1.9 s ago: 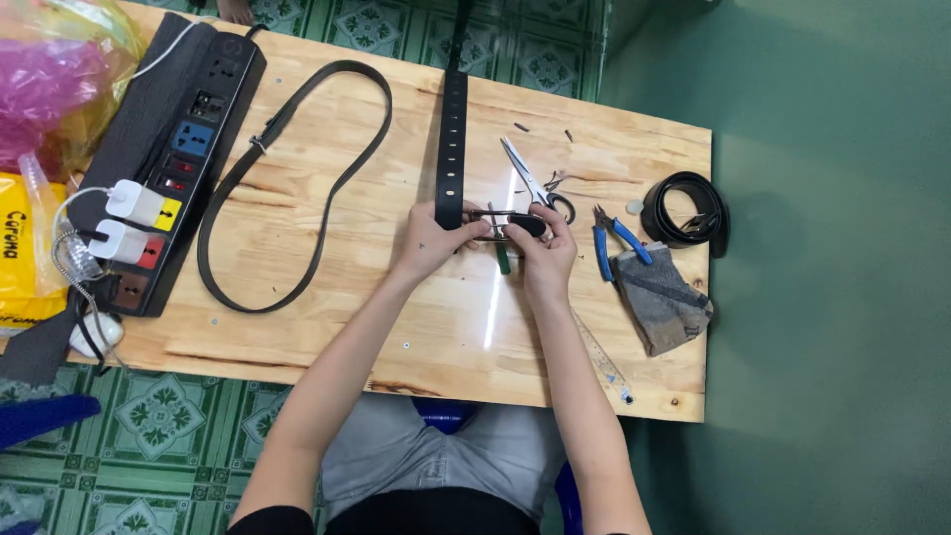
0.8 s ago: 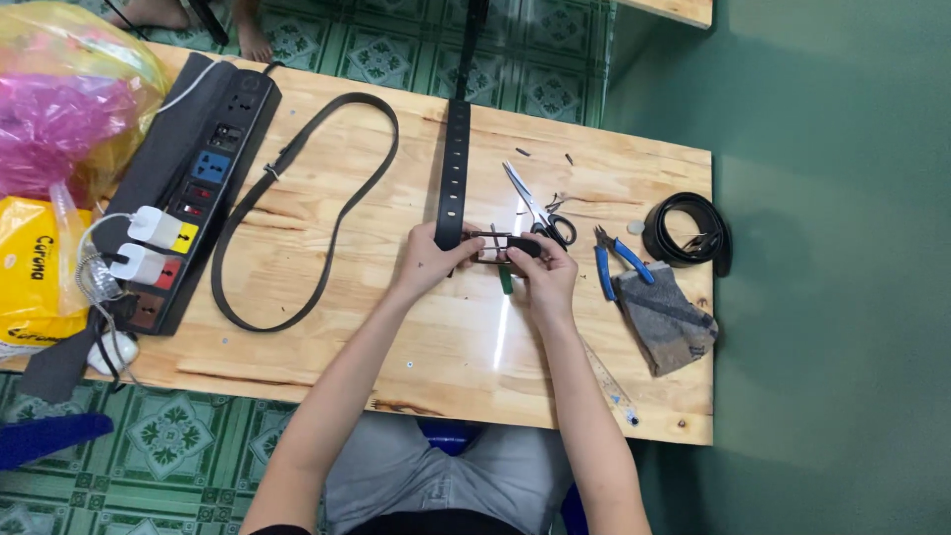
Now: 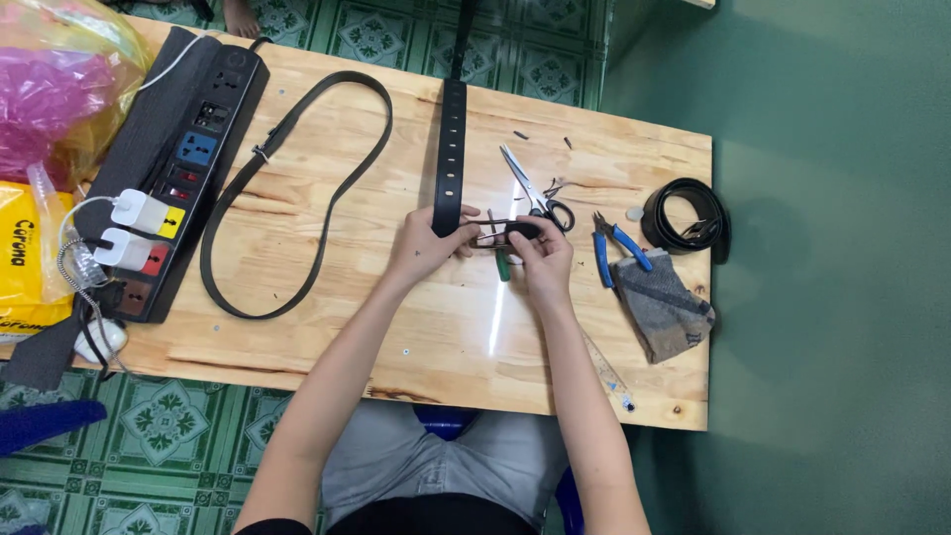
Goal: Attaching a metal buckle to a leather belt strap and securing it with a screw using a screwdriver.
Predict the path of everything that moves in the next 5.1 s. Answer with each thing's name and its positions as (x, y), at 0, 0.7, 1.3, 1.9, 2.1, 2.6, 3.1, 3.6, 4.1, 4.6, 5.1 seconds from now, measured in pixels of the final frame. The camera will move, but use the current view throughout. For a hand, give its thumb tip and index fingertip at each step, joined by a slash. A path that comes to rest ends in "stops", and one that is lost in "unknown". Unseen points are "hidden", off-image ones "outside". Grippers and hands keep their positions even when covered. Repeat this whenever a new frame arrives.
metal belt buckle with black leather tab: (496, 235) (499, 246) (500, 260) (503, 262) (501, 261) (500, 249) (479, 253) (454, 238) (442, 244) stops
left hand: (478, 226)/(476, 214) (447, 219)/(462, 197) (467, 215)/(470, 198) (473, 223)/(473, 202) (471, 225)/(469, 205) (475, 224)/(467, 211) (475, 223)/(469, 209) (447, 198)/(450, 188) stops
right hand: (512, 234)/(520, 217) (514, 242)/(522, 216) (508, 247)/(529, 217) (513, 240)/(511, 239) (517, 236)/(511, 238) (517, 239)/(508, 231) (486, 254)/(488, 217) (556, 230)/(545, 230) (548, 236)/(548, 231) (547, 238)/(545, 235) (553, 224)/(552, 227)

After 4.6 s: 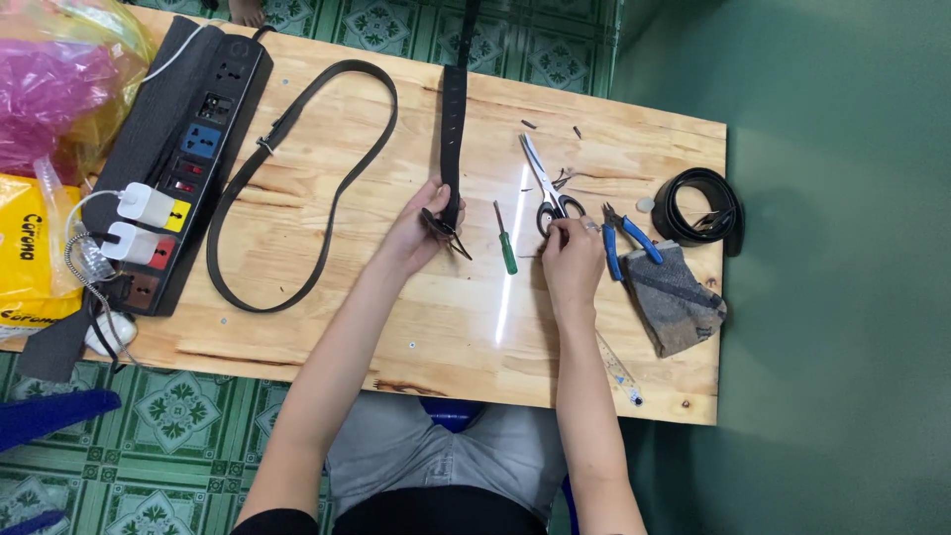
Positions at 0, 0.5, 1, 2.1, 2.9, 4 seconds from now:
metal belt buckle with black leather tab: (449, 236) (449, 235) (450, 236) (457, 237) (468, 239) (469, 237)
right hand: (555, 229)/(554, 226) (561, 215)/(561, 218) (578, 211)/(573, 211) (552, 226)/(552, 223) (512, 230)/(510, 225) (525, 230)/(519, 197)

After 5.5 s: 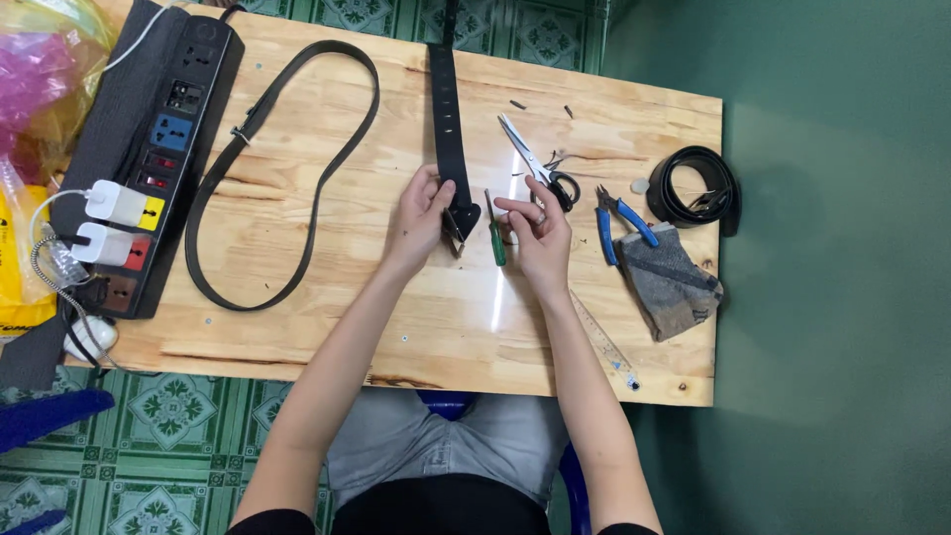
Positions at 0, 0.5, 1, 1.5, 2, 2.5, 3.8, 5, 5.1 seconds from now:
metal belt buckle with black leather tab: (459, 229) (466, 231) (478, 240) (481, 239) (475, 245) (442, 235) (469, 240) stops
left hand: (452, 181)/(454, 166) (466, 192)/(460, 178) (487, 226)/(461, 208) (486, 229)/(461, 204) (488, 226)/(464, 203) (459, 221)/(442, 186) (483, 224)/(456, 199) stops
right hand: (513, 216)/(529, 176) (490, 224)/(504, 199) (495, 227)/(514, 194) (489, 223)/(509, 193) (502, 216)/(511, 197) (483, 234)/(484, 229) (484, 222)/(480, 216) (487, 222)/(491, 198) (488, 226)/(491, 200)

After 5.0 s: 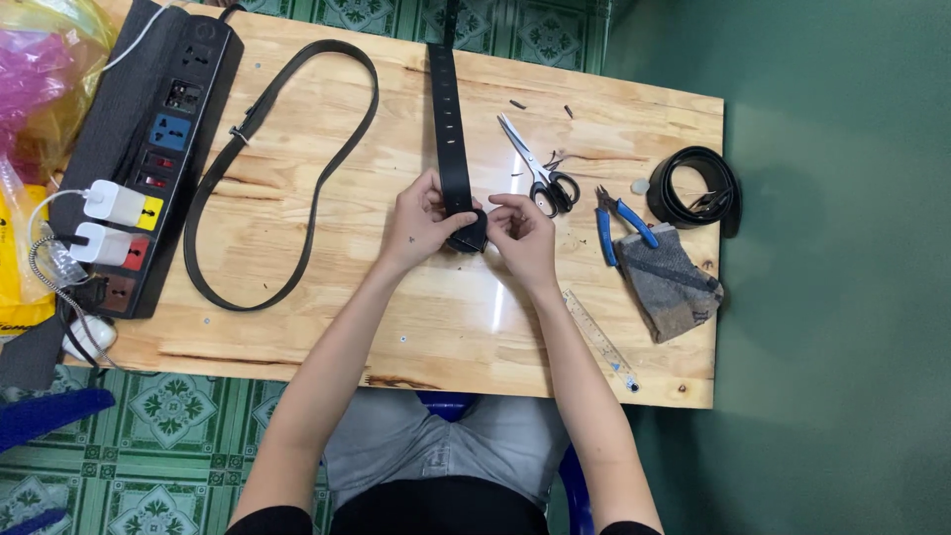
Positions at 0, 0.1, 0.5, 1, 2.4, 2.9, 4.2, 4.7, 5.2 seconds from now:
black leather belt strap with punched holes: (447, 122) (447, 122) (446, 123) (448, 124) (471, 128) stops
metal belt buckle with black leather tab: (468, 235) (467, 235) (465, 238) (472, 246) (475, 248) (475, 243) (484, 250) stops
left hand: (484, 219)/(458, 198) (482, 217)/(457, 197) (483, 218)/(458, 197) (480, 217)/(454, 203) (472, 228)/(475, 197) (473, 214)/(478, 206) stops

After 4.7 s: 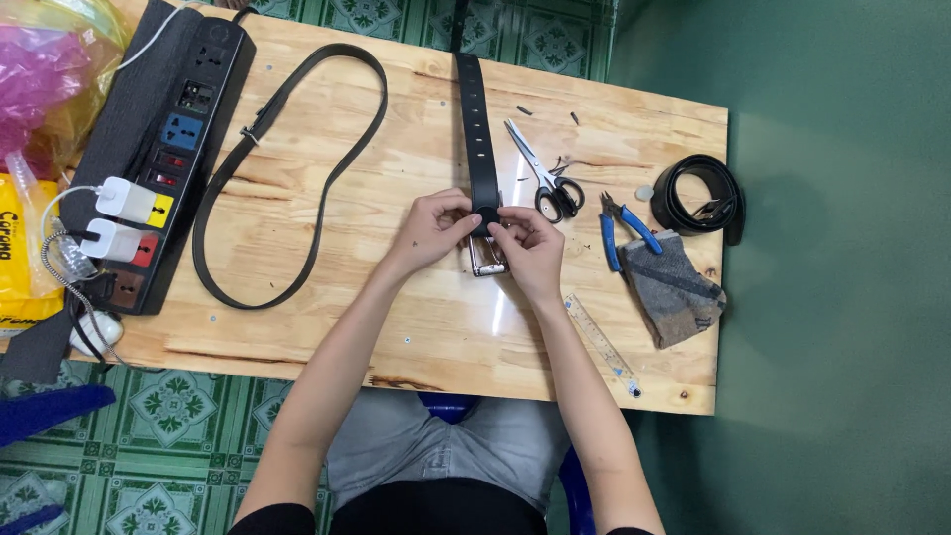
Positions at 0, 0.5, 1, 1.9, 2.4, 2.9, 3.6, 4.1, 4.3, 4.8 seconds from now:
left hand: (478, 217)/(483, 216) (478, 214)/(485, 215) (477, 211)/(483, 217) (474, 204)/(482, 215) (474, 202)/(485, 196) stops

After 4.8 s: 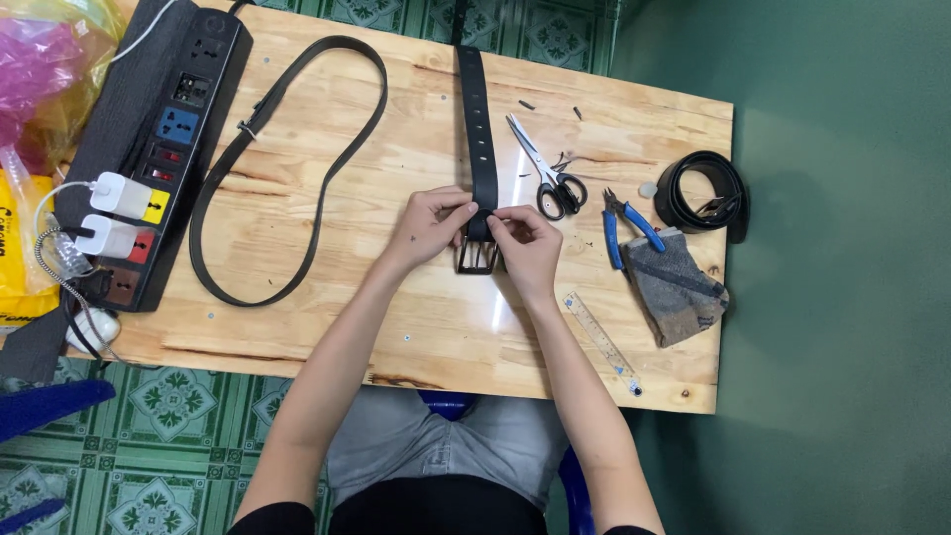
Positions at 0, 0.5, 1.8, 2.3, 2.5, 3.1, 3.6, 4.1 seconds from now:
metal belt buckle with black leather tab: (477, 254) (469, 253) (466, 239) (472, 245) (474, 246) (476, 248) (471, 240) (456, 231)
small metal screw: hidden hidden (547, 198) (502, 217) (501, 216) (487, 220) hidden hidden
left hand: (473, 207)/(485, 192) (488, 223)/(488, 203) (472, 205)/(483, 199) (478, 206)/(488, 202) (483, 215)/(490, 204) (482, 224)/(493, 205) (471, 216)/(486, 197) (460, 207)/(468, 182)
right hand: (490, 220)/(494, 213) (487, 219)/(490, 213) (554, 199)/(550, 200) (500, 217)/(507, 211) (502, 215)/(506, 207) (492, 220)/(491, 214) (518, 215)/(509, 213) (484, 236)/(483, 230)

